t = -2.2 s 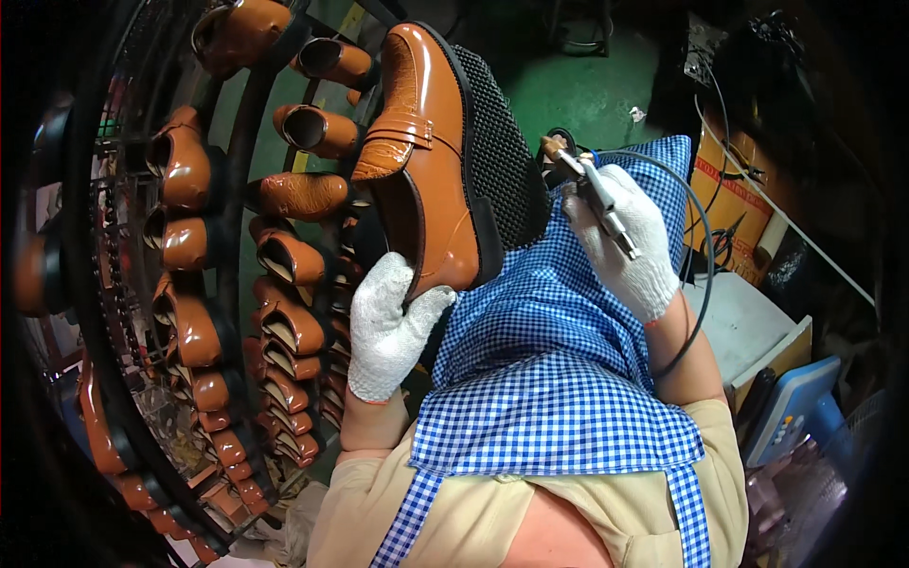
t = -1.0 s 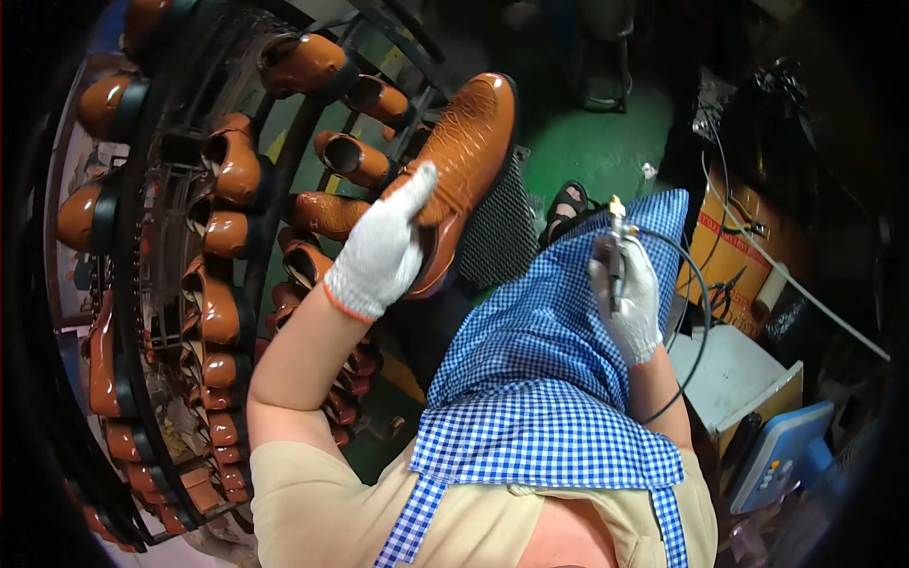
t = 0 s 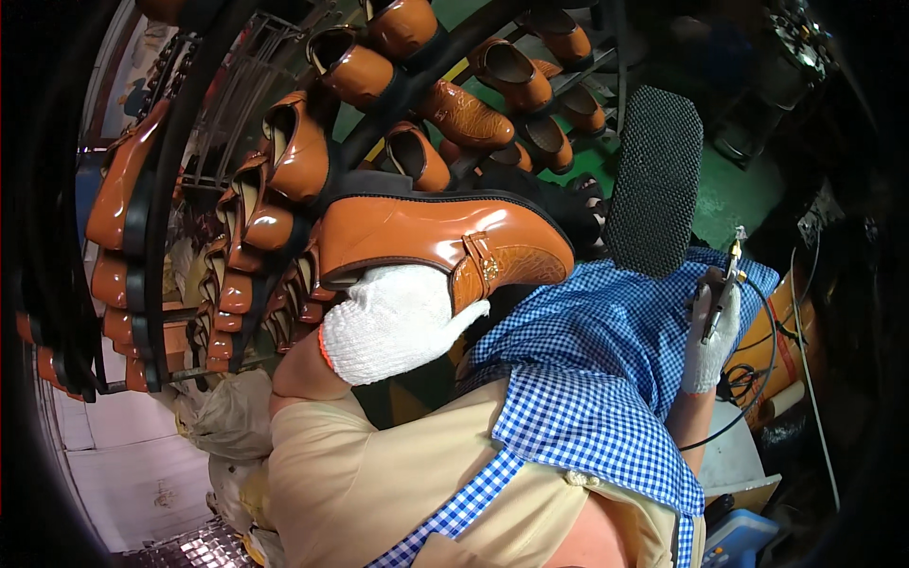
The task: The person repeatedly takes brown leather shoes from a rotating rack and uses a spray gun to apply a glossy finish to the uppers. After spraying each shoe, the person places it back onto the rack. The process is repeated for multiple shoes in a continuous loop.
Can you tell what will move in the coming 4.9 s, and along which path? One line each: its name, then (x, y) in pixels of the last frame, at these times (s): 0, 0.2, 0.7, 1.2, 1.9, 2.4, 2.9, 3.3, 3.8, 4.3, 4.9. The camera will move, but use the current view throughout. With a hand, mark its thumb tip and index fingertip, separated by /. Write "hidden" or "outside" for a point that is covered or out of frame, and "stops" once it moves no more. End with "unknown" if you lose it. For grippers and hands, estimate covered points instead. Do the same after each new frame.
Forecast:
brown leather loafer: (443, 241) (442, 248) (450, 254) (142, 172) (144, 97) (141, 112) (128, 117) (121, 110) stops
brown leather loafer: (125, 182) (125, 182) (125, 182) (125, 182) (125, 182) (125, 182) (125, 182) (126, 196) (95, 250) (625, 128) (673, 175)
metal spray gun with hose: (721, 288) (720, 287) (719, 284) (722, 267) (723, 261) (738, 278) (734, 264) (727, 261) (708, 235) (699, 238) (698, 294)
left hand: (469, 316)/(438, 285) (468, 316)/(440, 281) (473, 320)/(451, 289) (126, 243)/(176, 168) (132, 43)/(142, 47) (148, 41)/(149, 74) (130, 104)/(142, 90) (123, 196)/(122, 193) (159, 298)/(130, 301) (625, 274)/(597, 268) (606, 274)/(625, 261)
right hand: (704, 288)/(709, 271) (701, 285)/(707, 269) (700, 284)/(708, 266) (705, 267)/(709, 254) (703, 259)/(710, 244) (717, 271)/(726, 260) (713, 263)/(724, 245) (708, 256)/(716, 242) (681, 233)/(692, 217) (670, 239)/(688, 222) (676, 303)/(701, 280)

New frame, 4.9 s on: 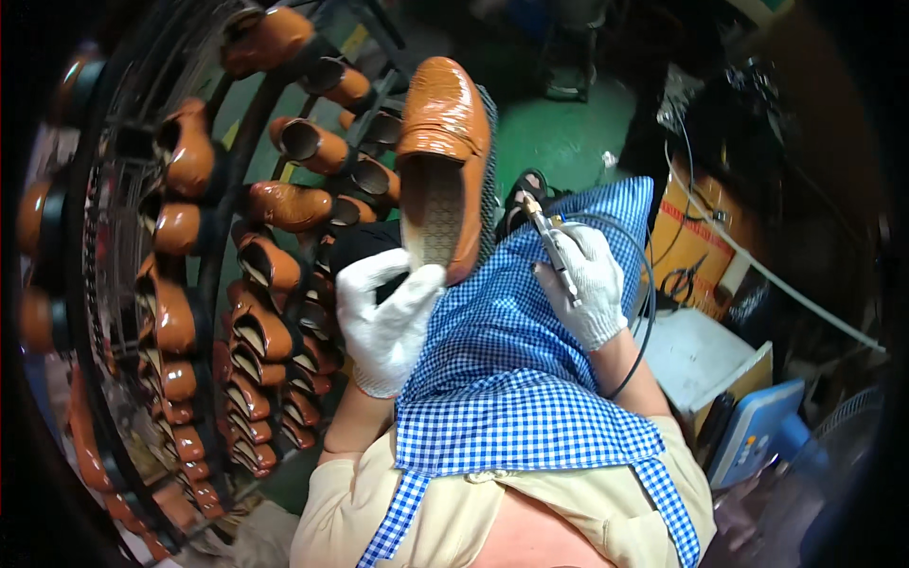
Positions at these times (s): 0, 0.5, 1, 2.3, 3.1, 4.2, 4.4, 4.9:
brown leather loafer: (443, 168) (426, 168) (424, 172) (452, 181) (533, 129) (419, 170) (420, 178) (442, 177)
metal spray gun with hose: (551, 248) (547, 260) (541, 290) (555, 311) (594, 208) (513, 248) (521, 259) (559, 296)
black mesh swivel shoe platform: (486, 177) (464, 183) (459, 179) (481, 188) hidden (484, 153) (482, 150) (469, 157)
left hand: (433, 286)/(431, 269) (403, 297)/(397, 281) (408, 295)/(402, 277) (437, 292)/(468, 265) (555, 118)/(536, 104) (346, 245)/(344, 217) (371, 285)/(369, 258) (441, 282)/(487, 256)
right hand: (535, 268)/(545, 235) (525, 279)/(527, 261) (515, 306)/(518, 292) (530, 327)/(539, 314) (570, 211)/(576, 203) (492, 257)/(500, 236) (500, 272)/(508, 260) (540, 308)/(549, 301)

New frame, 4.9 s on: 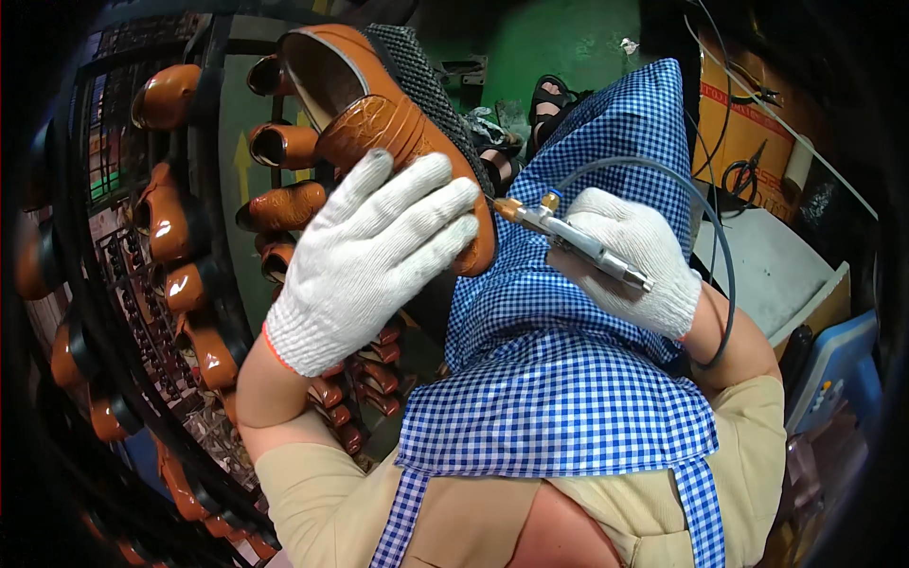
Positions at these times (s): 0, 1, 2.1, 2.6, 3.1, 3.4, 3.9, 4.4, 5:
brown leather loafer: (386, 142) (415, 114) (415, 123) (405, 116) (389, 120) (390, 121) (291, 191) (173, 480) (153, 460)
metal spray gun with hose: (574, 240) (631, 197) (527, 122) (509, 194) (553, 206) (577, 142) (559, 101) (494, 88) (526, 84)
black mesh swivel shoe platform: (426, 99) hidden (474, 57) (453, 63) (454, 76) stops
left hand: (421, 261)/(460, 220) (518, 143)/(504, 66) (438, 2)/outside outside/(365, 0) outside/(324, 8) (391, 244)/(368, 203) (380, 333)/(356, 329) (250, 484)/(249, 491) (153, 467)/(144, 468)
right hand: (552, 260)/(562, 249) (602, 203)/(615, 193) (499, 135)/(509, 120) (491, 205)/(497, 189) (534, 213)/(544, 201) (555, 156)/(563, 138) (528, 107)/(528, 97) (470, 103)/(476, 90) (496, 100)/(499, 71)

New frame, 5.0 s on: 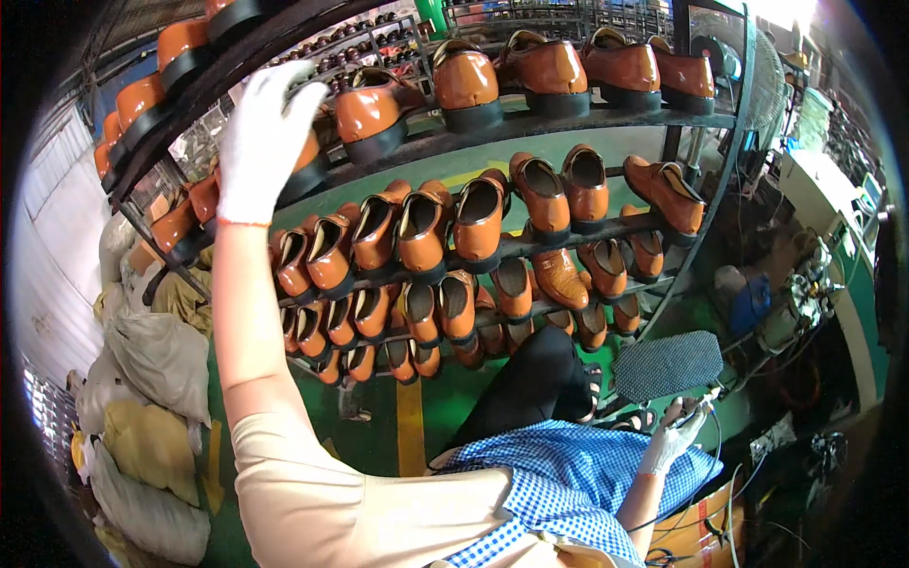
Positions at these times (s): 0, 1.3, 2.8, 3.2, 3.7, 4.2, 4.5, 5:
brown leather loafer: (304, 153) (671, 350) (672, 369) (684, 374) (710, 392) (666, 372) (678, 368) (654, 354)
metal spray gun with hose: (690, 412) (675, 422) (642, 477) (656, 493) (713, 448) (697, 427) (673, 443) (678, 426)
black mesh swivel shoe platform: (668, 365) (668, 365) (662, 373) (673, 362) (674, 400) (682, 378) (692, 391) (686, 364)
left hand: (315, 93)/(304, 73) (638, 382)/(623, 384) (627, 418)/(652, 427) (674, 420)/(701, 428) (738, 388)/(746, 370) (749, 352)/(748, 326) (676, 356)/(699, 310) (581, 412)/(618, 372)
right hand: (677, 401)/(690, 395) (657, 421)/(674, 411) (628, 472)/(631, 475) (648, 483)/(649, 486) (704, 439)/(707, 435) (690, 418)/(694, 416) (664, 433)/(676, 430) (669, 418)/(673, 416)

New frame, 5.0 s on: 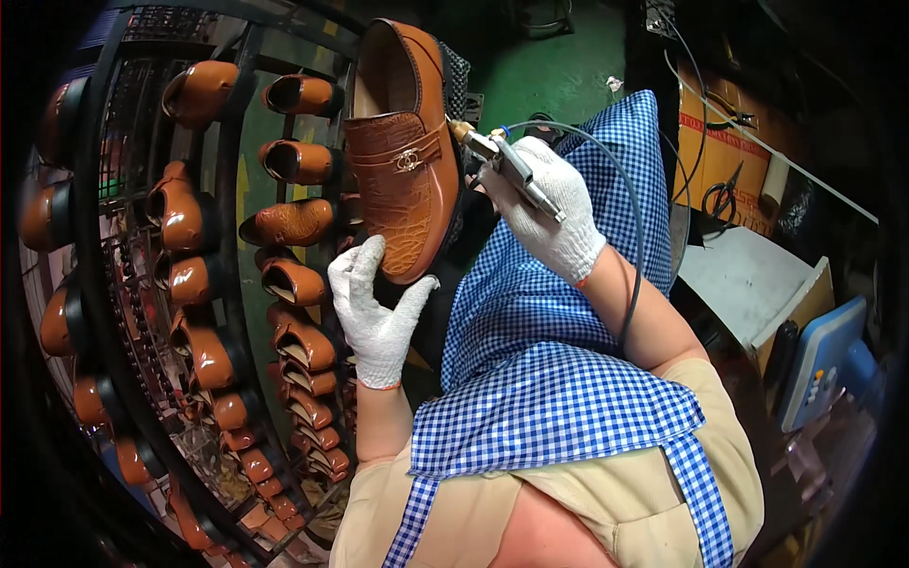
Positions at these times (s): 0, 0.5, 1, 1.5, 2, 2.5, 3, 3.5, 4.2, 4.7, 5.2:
brown leather loafer: (402, 149) (410, 164) (419, 154) (446, 123) (412, 127) (387, 142) (384, 143) (394, 120) (400, 154) (395, 165) (375, 175)
metal spray gun with hose: (508, 168) (548, 222) (588, 272) (614, 221) (529, 118) (487, 182) (485, 247) (594, 161) (556, 155) (561, 166) (511, 190)
black mesh swivel shoe platform: (453, 92) (441, 103) (425, 85) (441, 120) (454, 149) (438, 160) (437, 145) (445, 143) (457, 95) (468, 100) (468, 100)
left hand: (426, 284)/(377, 239) (416, 297)/(416, 257) (443, 259)/(493, 215) (512, 165)/(521, 99) (477, 42)/(416, 24) (430, 35)/(358, 25) (425, 21)/(362, 34) (390, 211)/(376, 165) (407, 151)/(390, 137) (399, 177)/(381, 171) (375, 147)/(361, 168)
right hand: (485, 180)/(489, 169) (526, 235)/(530, 223) (567, 290)/(573, 275) (591, 225)/(601, 215) (505, 133)/(508, 112) (467, 197)/(472, 177) (475, 255)/(479, 238) (572, 166)/(577, 151) (533, 157)/(535, 139) (530, 168)/(529, 156) (491, 211)/(491, 188)

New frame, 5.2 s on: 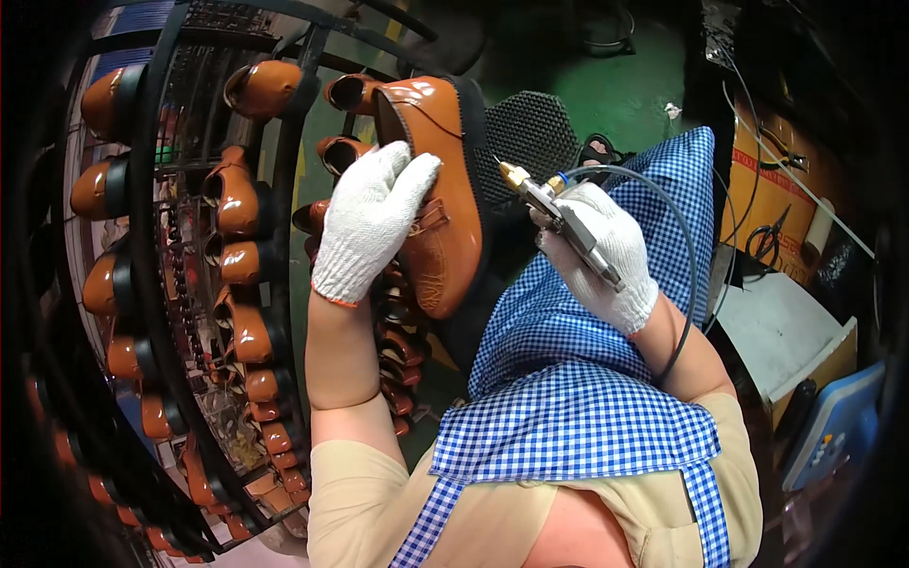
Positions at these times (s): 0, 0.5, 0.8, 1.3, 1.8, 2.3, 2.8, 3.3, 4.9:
brown leather loafer: (433, 192) (462, 202) (465, 202) (465, 201) (462, 203) (465, 202) (462, 205) (460, 204) (424, 165)
metal spray gun with hose: (561, 222) (567, 210) (568, 211) (581, 170) (596, 167) (625, 171) (622, 182) (670, 171) (572, 195)
left hand: (435, 165)/(421, 182) (462, 161)/(446, 179) (463, 167)/(453, 172) (465, 158)/(455, 164) (466, 169)/(446, 186) (474, 170)/(452, 183) (476, 180)/(456, 185) (459, 214)/(445, 195) (441, 264)/(433, 243)
right hand: (540, 239)/(542, 217) (540, 226)/(543, 206) (540, 227)/(544, 210) (563, 175)/(563, 155) (574, 169)/(577, 147) (582, 187)/(591, 156) (577, 194)/(579, 153) (644, 173)/(644, 143) (564, 202)/(565, 187)

